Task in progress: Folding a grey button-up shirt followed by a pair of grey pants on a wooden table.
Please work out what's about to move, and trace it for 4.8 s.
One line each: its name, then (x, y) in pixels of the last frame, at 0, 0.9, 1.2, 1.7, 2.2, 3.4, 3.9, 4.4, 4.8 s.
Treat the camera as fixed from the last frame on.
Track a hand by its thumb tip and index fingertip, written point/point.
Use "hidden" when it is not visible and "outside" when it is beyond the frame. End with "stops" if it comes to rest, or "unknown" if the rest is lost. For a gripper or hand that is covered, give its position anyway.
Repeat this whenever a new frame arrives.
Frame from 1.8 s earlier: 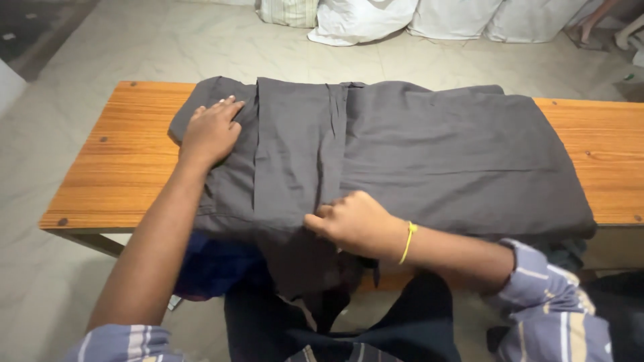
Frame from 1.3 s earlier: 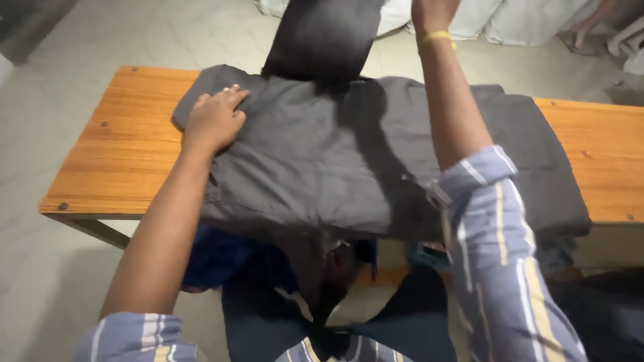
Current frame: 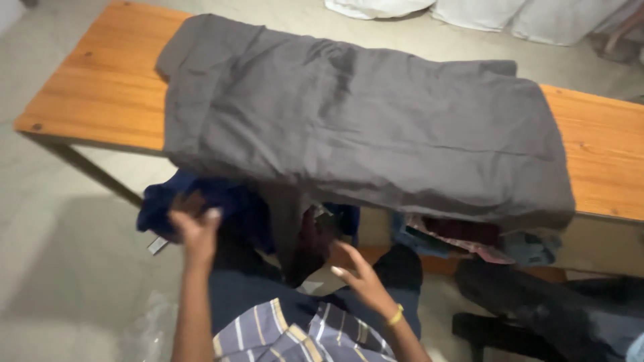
grey button-up shirt: (357, 126) (339, 135) (344, 131) (336, 145) (331, 145) (317, 161) (314, 161) (319, 155) (322, 156)
left hand: (213, 207)/(181, 191) (206, 195)/(187, 182) (234, 106)/(228, 91) (223, 72)/(217, 52) (227, 71)/(221, 51) (220, 50)/(213, 53) unknown
right hand: (336, 268)/(341, 240) (263, 286)/(281, 296) (277, 304)/(278, 274) (496, 162)/(512, 139) (507, 164)/(518, 150) (533, 86)/(533, 79) (510, 90)/(533, 72) (552, 78)/(551, 77) (536, 104)/(536, 99)

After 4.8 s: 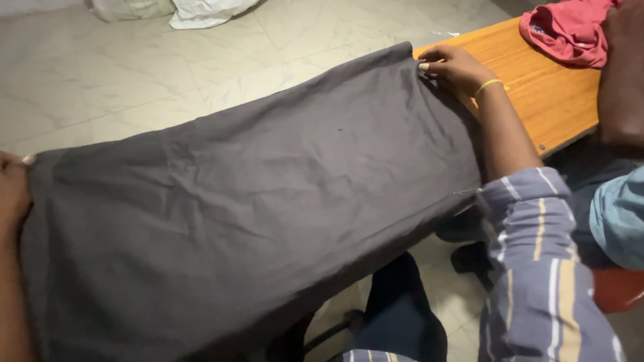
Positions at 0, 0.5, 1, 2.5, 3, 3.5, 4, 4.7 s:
grey button-up shirt: (252, 203) (242, 203) (255, 204) (252, 208) (239, 211) (248, 201) (253, 199) (257, 205)
right hand: (423, 67)/(420, 60) (453, 113)/(466, 113) (471, 107)/(478, 114) (184, 176)/(170, 147) (385, 90)/(382, 68) (391, 81)/(388, 65) (385, 94)/(385, 73) (187, 159)/(172, 128)

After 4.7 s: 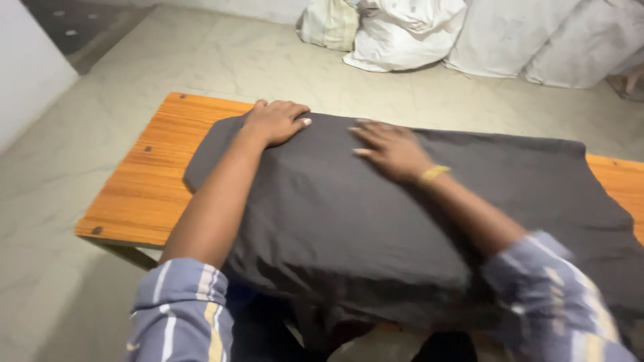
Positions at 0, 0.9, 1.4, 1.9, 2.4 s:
grey button-up shirt: (382, 216) (381, 198) (385, 180) (383, 197) (362, 194)
left hand: (307, 123)/(305, 111) (309, 116)/(296, 108) (289, 172)/(274, 140) (177, 270)/(156, 255) (222, 267)/(224, 258)
right hand: (357, 154)/(355, 129) (569, 148)/(576, 136) (551, 144)/(558, 134) outside (604, 300)/(596, 291)

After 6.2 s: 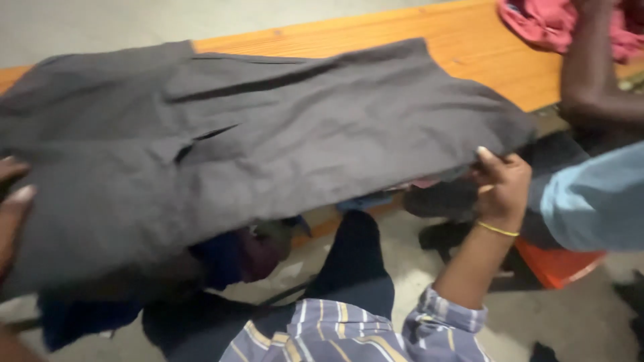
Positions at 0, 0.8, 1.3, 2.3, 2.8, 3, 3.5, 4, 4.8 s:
grey button-up shirt: (236, 146) (204, 146) (206, 153) (216, 167) (238, 156) (226, 150) (231, 150) (229, 151) (227, 157)
left hand: (20, 196)/(19, 176) (31, 168)/(30, 142) (40, 179)/(13, 144) outside unknown
right hand: (473, 149)/(479, 164) (422, 85)/(429, 67) (482, 50)/(486, 57) (523, 130)/(522, 114) (533, 144)/(535, 129) (458, 112)/(460, 92) (443, 95)/(450, 83) (435, 72)/(431, 72) (371, 71)/(379, 58)

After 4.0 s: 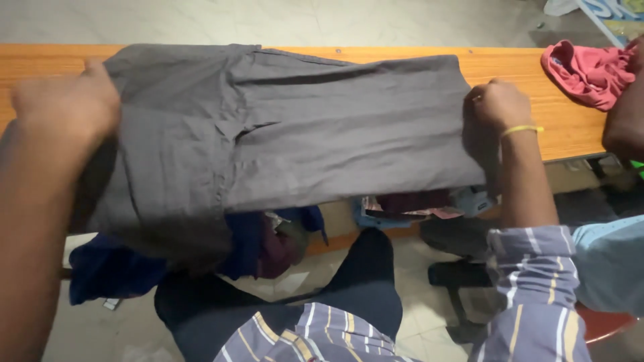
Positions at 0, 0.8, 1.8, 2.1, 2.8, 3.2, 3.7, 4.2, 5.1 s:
grey button-up shirt: (267, 136) (262, 143) (256, 156) (252, 156) (248, 155) (249, 150) (256, 147) (250, 144) (262, 150)
left hand: (94, 88)/(82, 71) (266, 47)/(256, 50) (255, 58)/(248, 58) (249, 49)/(244, 50) (190, 46)/(179, 46) (129, 48)/(97, 61) (125, 15)/(111, 22) (126, 24)/(121, 3) (36, 144)/(44, 148)
right hand: (475, 90)/(470, 90) (411, 82)/(420, 71) (442, 61)/(445, 64) (451, 76)/(446, 60) (449, 60)/(457, 62) (449, 68)/(450, 45) (461, 57)/(462, 54) (435, 70)/(430, 66) (527, 131)/(524, 129)

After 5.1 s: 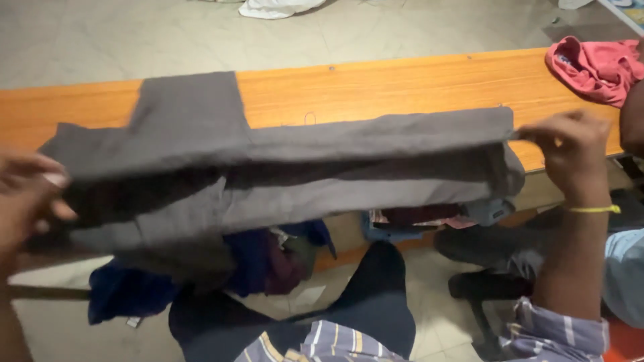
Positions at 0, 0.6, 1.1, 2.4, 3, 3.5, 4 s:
grey button-up shirt: (267, 169) (258, 167) (254, 171) (271, 154) (275, 132) (267, 144) (253, 143)
left hand: (64, 173)/(71, 176) (141, 176)/(112, 153) (137, 179)/(118, 163) (168, 75)/(157, 69) (136, 238)/(157, 217) (195, 279)/(165, 258) (217, 296)/(223, 291)
right hand: (529, 137)/(525, 136) (420, 146)/(426, 119) (431, 152)/(430, 141) (383, 65)/(380, 50) (359, 76)/(353, 57) (488, 240)/(457, 243) (315, 317)/(305, 297)

